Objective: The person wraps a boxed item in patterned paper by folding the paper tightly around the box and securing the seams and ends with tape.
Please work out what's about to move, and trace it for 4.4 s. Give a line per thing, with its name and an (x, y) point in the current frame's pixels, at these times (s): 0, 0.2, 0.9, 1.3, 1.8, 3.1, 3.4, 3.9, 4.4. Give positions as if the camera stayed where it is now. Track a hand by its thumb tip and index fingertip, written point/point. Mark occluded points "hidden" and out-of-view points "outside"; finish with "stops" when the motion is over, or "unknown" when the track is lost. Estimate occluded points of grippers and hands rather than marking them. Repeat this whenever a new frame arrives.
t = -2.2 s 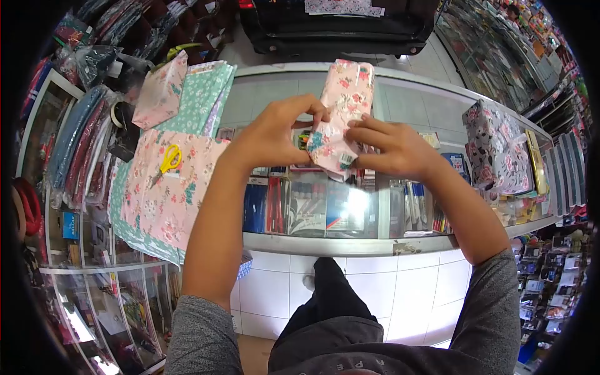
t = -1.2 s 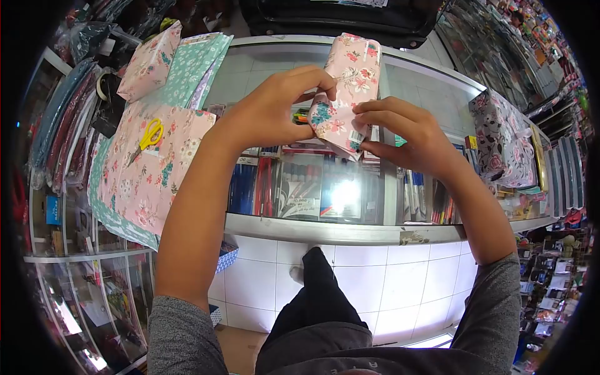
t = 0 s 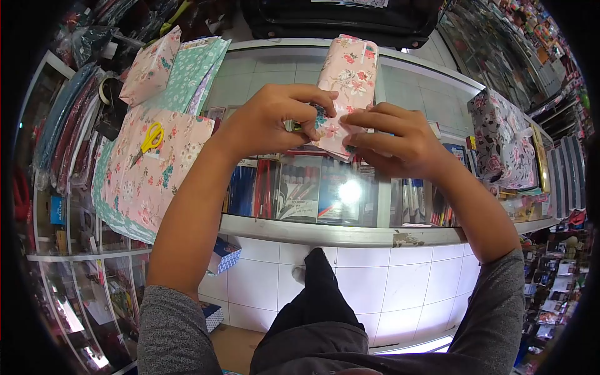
left hand: (306, 138)/(296, 134) (307, 138)/(297, 133) (310, 145)/(311, 137) (317, 139)/(322, 121) (315, 139)/(326, 113) (317, 143)/(325, 132) (318, 139)/(320, 128) (292, 132)/(321, 115) (308, 147)/(330, 110)
right hand: (365, 153)/(351, 143) (363, 155)/(348, 141) (355, 148)/(355, 139) (357, 147)/(352, 128) (355, 146)/(352, 129) (357, 145)/(355, 130) (358, 149)/(354, 136) (366, 146)/(356, 135) (359, 145)/(351, 129)

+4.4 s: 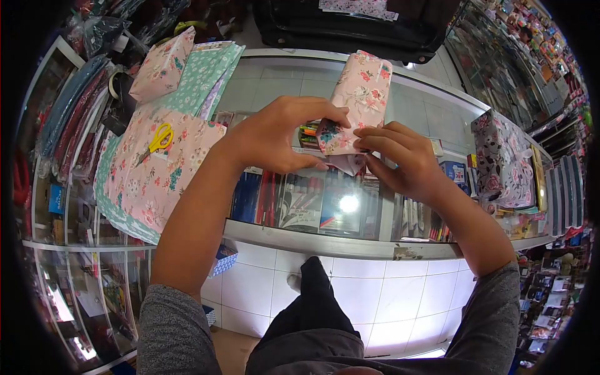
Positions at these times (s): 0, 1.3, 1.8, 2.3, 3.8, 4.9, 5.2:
box wrapped in pink floral paper: (361, 97) (359, 97) (361, 98) (360, 98) (364, 99) (375, 86) (373, 98)
left hand: (318, 160)/(342, 126) (318, 150)/(349, 118) (319, 146)/(349, 116) (317, 147)/(346, 117) (328, 150)/(328, 124) (356, 134)/(353, 75) (350, 165)/(373, 129)
right hand: (366, 161)/(361, 146) (363, 163)/(358, 146) (366, 160)/(365, 148) (368, 158)/(367, 152) (362, 158)/(368, 134) (361, 155)/(375, 102) (363, 159)/(393, 85)

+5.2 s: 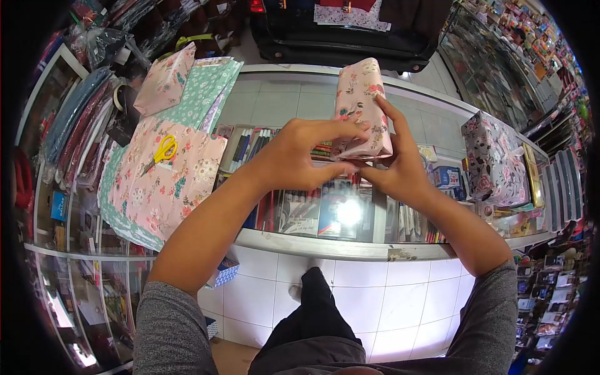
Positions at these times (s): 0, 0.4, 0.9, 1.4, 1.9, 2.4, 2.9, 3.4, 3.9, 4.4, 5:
box wrapped in pink floral paper: (362, 108) (359, 113) (351, 116) (352, 117) (352, 116) (352, 116) (353, 115) (353, 115) (349, 113) (349, 107) (344, 99)
left hand: (342, 172)/(363, 137) (341, 175)/(367, 154) (330, 175)/(344, 154) (328, 170)/(340, 157) (329, 173)/(345, 161) (338, 173)/(338, 167) (336, 176)/(333, 170) (337, 172)/(335, 169) (339, 167)/(334, 163) (340, 148)/(327, 135) (330, 159)/(331, 151)
right hand: (355, 166)/(381, 95) (351, 170)/(371, 118) (353, 175)/(363, 144) (367, 177)/(372, 156) (369, 177)/(371, 170) (365, 183)/(366, 173) (366, 187)/(366, 178) (360, 181)/(366, 172) (360, 172)/(365, 156) (362, 160)/(372, 124) (362, 169)/(364, 156)

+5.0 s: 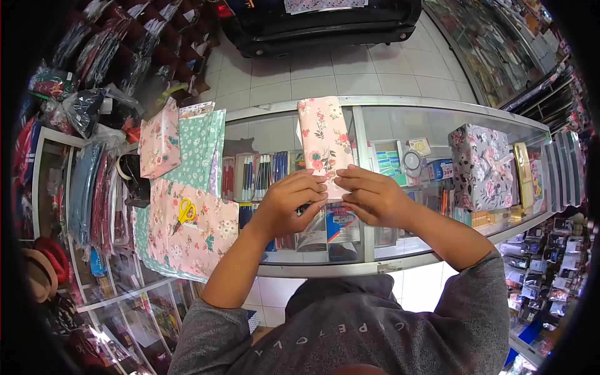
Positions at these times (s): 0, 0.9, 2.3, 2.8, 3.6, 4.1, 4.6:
box wrapped in pink floral paper: (325, 144) (326, 156) (320, 190) (316, 190) (315, 189) (319, 187) (320, 183)
left hand: (321, 205)/(320, 200) (321, 213)/(321, 204) (320, 242)/(317, 243) (317, 242)/(310, 252) (321, 241)/(289, 221) (318, 241)/(302, 219) (315, 243)/(297, 217)
right hand: (349, 206)/(349, 199) (348, 211)/(345, 209) (342, 240)/(344, 237) (342, 237)/(348, 229) (342, 235)/(352, 214) (341, 237)/(347, 199) (336, 239)/(351, 195)

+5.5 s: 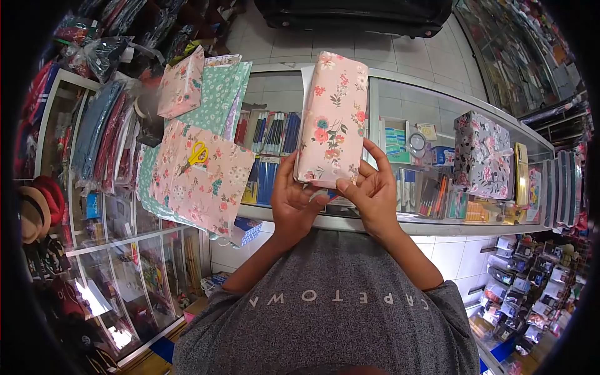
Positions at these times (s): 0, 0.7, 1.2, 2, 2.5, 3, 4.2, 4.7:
box wrapped in pink floral paper: (334, 118) (336, 128) (305, 184) (194, 284) (179, 307) (177, 306) (169, 301) (178, 318)
left hand: (325, 195)/(300, 152) (300, 175)/(300, 157) (254, 214)/(266, 188) (156, 298)/(147, 279) (155, 323)/(148, 312) (151, 302)/(155, 289) (142, 291)/(142, 281) (159, 319)/(153, 311)
right hand: (338, 183)/(360, 138) (343, 173)/(370, 136) (364, 155)/(365, 132) (234, 264)/(234, 257) (209, 289)/(212, 285) (194, 314)/(194, 301) (193, 319)/(177, 298) (200, 318)/(175, 307)

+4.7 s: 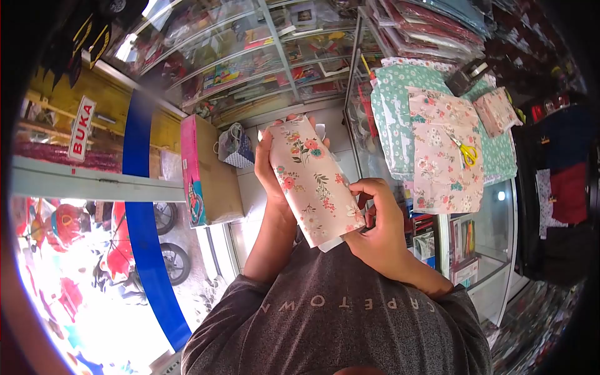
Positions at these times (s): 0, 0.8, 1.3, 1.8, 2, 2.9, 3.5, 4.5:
box wrapped in pink floral paper: (312, 182) (314, 186) (363, 220) (369, 228) (367, 224) (362, 228) (356, 226) (322, 180)
left hand: (264, 133)/(279, 123) (258, 149)/(282, 116) (329, 185)/(368, 152) (363, 188)/(382, 159) (360, 170)/(371, 155) (356, 180)/(374, 167) (339, 175)/(370, 153) (292, 151)/(319, 146)
right hand: (340, 222)/(352, 187) (339, 238)/(351, 191) (391, 176)/(397, 148) (387, 181)/(388, 170) (383, 179)/(385, 168) (391, 160)/(381, 165) (377, 166)/(376, 161) (335, 252)/(336, 225)

